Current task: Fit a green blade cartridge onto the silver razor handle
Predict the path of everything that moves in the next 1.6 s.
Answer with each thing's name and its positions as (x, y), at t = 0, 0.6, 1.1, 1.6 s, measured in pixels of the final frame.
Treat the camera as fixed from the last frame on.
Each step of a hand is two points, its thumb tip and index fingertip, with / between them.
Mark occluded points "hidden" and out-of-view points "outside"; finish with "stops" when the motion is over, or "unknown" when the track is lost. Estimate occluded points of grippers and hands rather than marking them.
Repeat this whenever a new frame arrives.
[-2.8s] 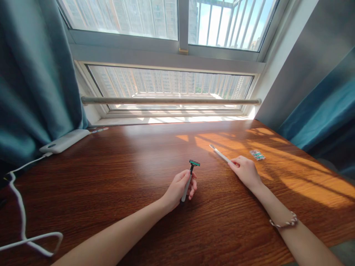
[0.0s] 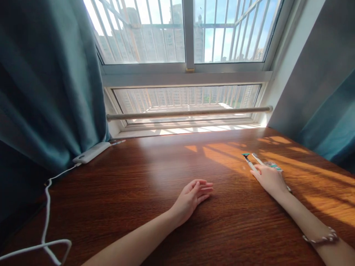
right hand: (252, 169)/(254, 171) (256, 169)/(259, 169) (256, 168)/(258, 168) (261, 167)/(261, 168)

